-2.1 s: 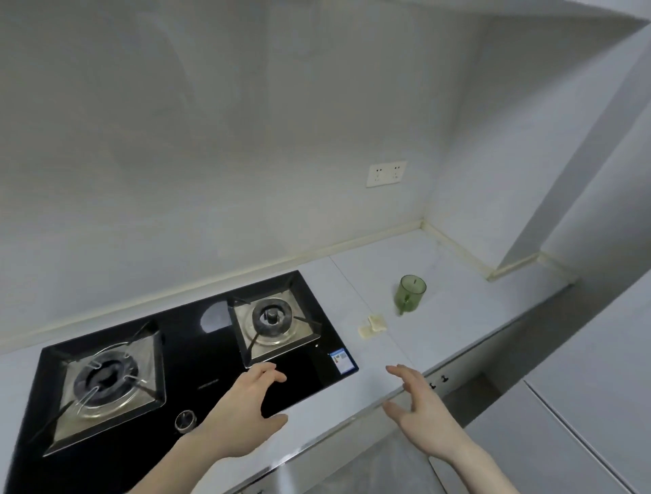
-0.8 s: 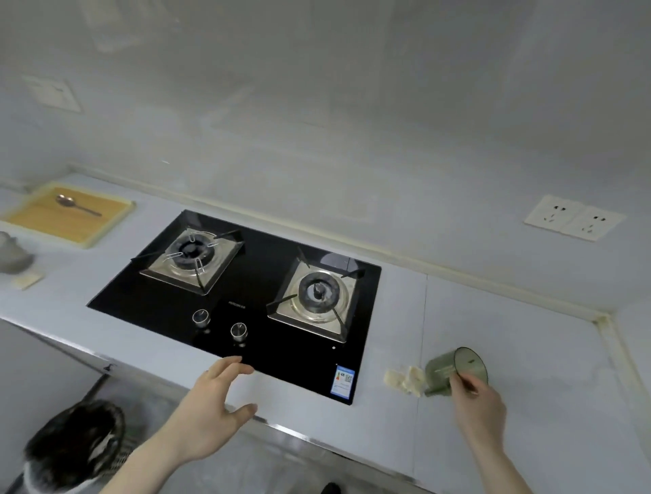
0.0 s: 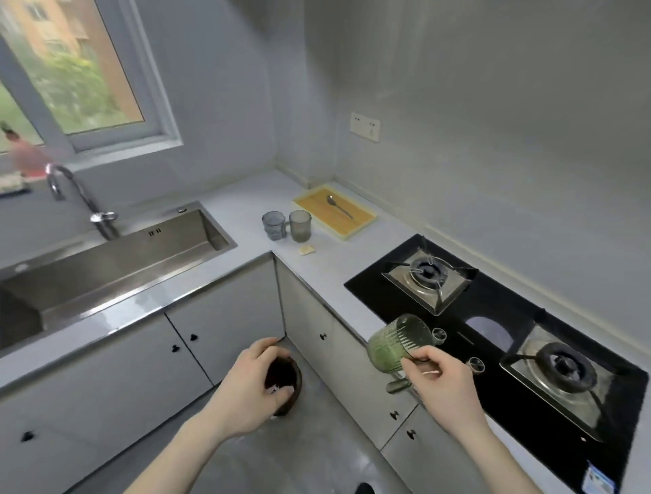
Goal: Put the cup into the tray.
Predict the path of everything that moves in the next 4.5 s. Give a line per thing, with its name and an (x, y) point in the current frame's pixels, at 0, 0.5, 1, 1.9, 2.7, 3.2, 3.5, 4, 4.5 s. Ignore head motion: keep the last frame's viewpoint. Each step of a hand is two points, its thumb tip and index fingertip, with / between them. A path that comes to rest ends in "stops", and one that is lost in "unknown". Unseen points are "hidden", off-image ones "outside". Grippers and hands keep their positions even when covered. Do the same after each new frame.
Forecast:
green glass mug: (400, 344) (311, 273) (301, 228) (315, 217) (336, 208) stops
smoky brown glass mug: (300, 226) (300, 226) (300, 226) (300, 226) (300, 226) (300, 226) (300, 226) (296, 225) (328, 172)
left hand: (290, 391)/(290, 356) (238, 308)/(237, 285) (234, 247)/(236, 237) (254, 209)/(258, 201) (265, 208)/(264, 199) (266, 214)/(264, 207) (267, 219)/(265, 214) (264, 223)/(264, 210) (268, 223)/(273, 207)
right hand: (403, 367)/(405, 364) (316, 288)/(316, 288) (303, 238)/(303, 238) (314, 226)/(312, 221) (339, 211)/(336, 209) (337, 211)/(332, 204) (300, 216)/(299, 203) (290, 225)/(293, 207) (320, 172)/(333, 158)

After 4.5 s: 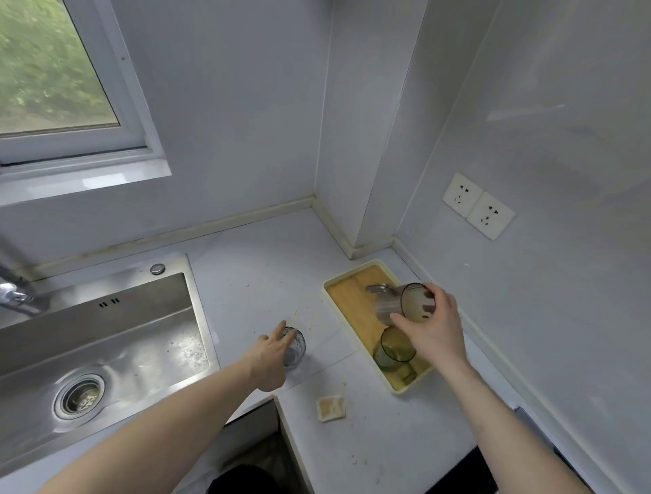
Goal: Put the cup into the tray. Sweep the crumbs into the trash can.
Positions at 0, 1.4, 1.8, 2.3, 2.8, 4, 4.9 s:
smoky brown glass mug: (405, 305) (427, 342) stops
blue-gray glass mug: (291, 348) (293, 348) (317, 331) (375, 306) (379, 317) (372, 320) (372, 320)
toasted bread scrap: (331, 408) (331, 408) (331, 408) (331, 408) (331, 408) (331, 408) outside
left hand: (277, 370)/(292, 327) (278, 365)/(296, 327) (323, 352)/(321, 311) (384, 324)/(381, 288) (379, 333)/(382, 298) (165, 491)/(173, 442) outside
right hand: (392, 315)/(421, 285) (420, 348)/(448, 333) (413, 374)/(446, 358) (420, 398)/(446, 376) (417, 420)/(439, 395) (305, 418)/(307, 395) outside

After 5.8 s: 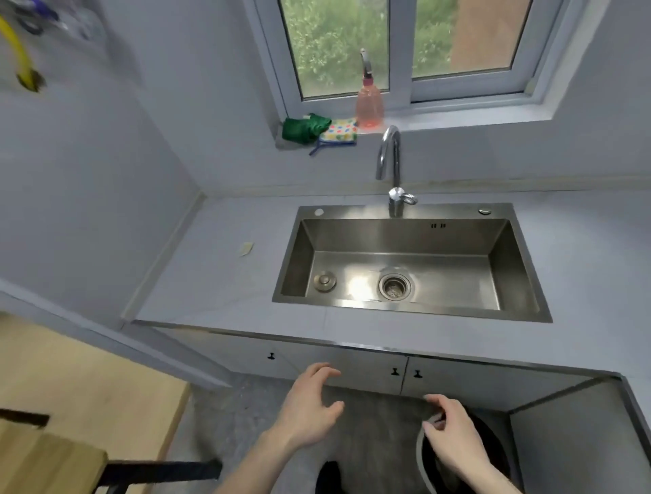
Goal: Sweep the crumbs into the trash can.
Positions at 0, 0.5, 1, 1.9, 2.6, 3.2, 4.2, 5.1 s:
pale bread scrap: (246, 249) (246, 249) (245, 247) (211, 366) (105, 453) outside outside outside
pale bread scrap: hidden hidden hidden outside outside outside outside (512, 493)
left hand: (341, 400)/(341, 371) (243, 291)/(241, 275) (243, 262)/(244, 253) (175, 381)/(195, 369) outside outside outside/(274, 488) (470, 475)/(482, 490)
right hand: (424, 425)/(421, 399) (305, 323)/(305, 303) (292, 315)/(292, 295) (207, 364)/(204, 360) (92, 462)/(90, 463) outside outside outside

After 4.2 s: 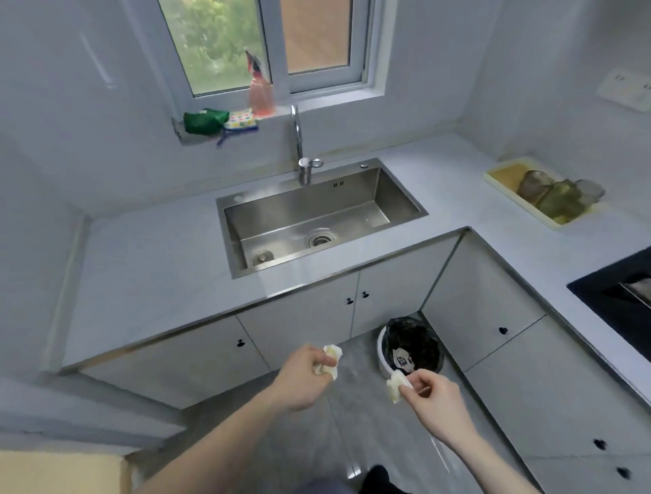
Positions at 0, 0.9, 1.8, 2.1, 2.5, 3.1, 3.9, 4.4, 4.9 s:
pale bread scrap: (397, 385) (495, 300) hidden hidden hidden hidden hidden hidden hidden
pale bread scrap: (330, 361) (466, 267) hidden hidden hidden hidden hidden hidden hidden
left hand: (330, 371)/(337, 363) (436, 305)/(444, 312) (436, 240)/(451, 239) (483, 239)/(503, 240) (596, 293)/(632, 299) outside outside outside outside
right hand: (402, 393)/(408, 399) (488, 328)/(491, 328) (481, 281)/(480, 278) (529, 290)/(534, 286) outside outside outside outside outside

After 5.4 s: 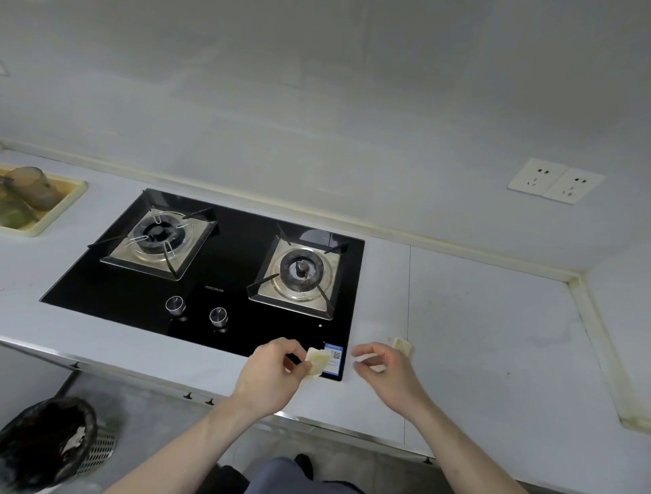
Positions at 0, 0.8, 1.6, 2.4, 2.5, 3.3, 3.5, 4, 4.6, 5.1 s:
yellowish bread scrap: (317, 361) (277, 364) (71, 434) outside outside outside hidden hidden hidden hidden
pale bread scrap: (403, 347) (396, 345) (165, 369) outside outside outside outside outside hidden hidden
left hand: (309, 364)/(308, 366) (268, 367)/(267, 370) (59, 447)/(43, 468) outside outside outside outside outside outside outside
right hand: (355, 363)/(352, 355) (401, 371)/(396, 354) (173, 395)/(153, 381) outside outside outside outside outside outside outside

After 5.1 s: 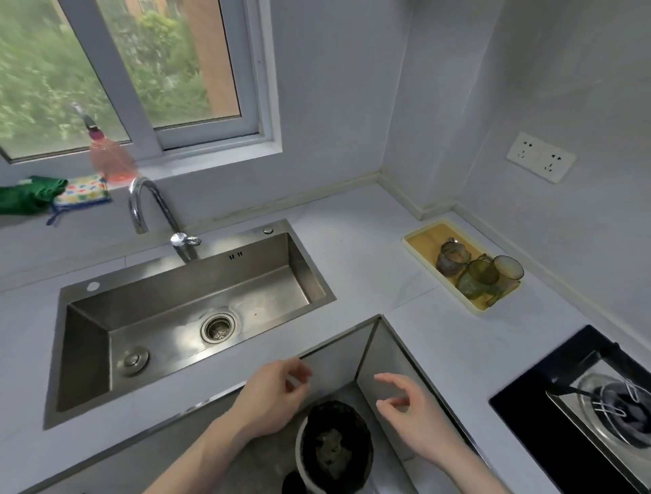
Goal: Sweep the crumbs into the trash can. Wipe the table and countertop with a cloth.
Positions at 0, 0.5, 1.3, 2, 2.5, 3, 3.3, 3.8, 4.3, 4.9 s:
left hand: (306, 384)/(312, 379) (222, 477)/(226, 462) outside (59, 338)/(89, 289) (294, 247)/(312, 212) (337, 284)/(349, 257) (272, 264)/(286, 241) (108, 229)/(112, 207) (12, 226)/(13, 212) (25, 223)/(39, 206)
right hand: (380, 402)/(375, 379) (304, 427)/(295, 398) (103, 463)/(87, 428) (218, 353)/(203, 288) (477, 296)/(486, 232) (509, 337)/(523, 289) (386, 291)/(394, 249) (228, 232)/(221, 196) (123, 223)/(117, 189) (62, 222)/(52, 192)

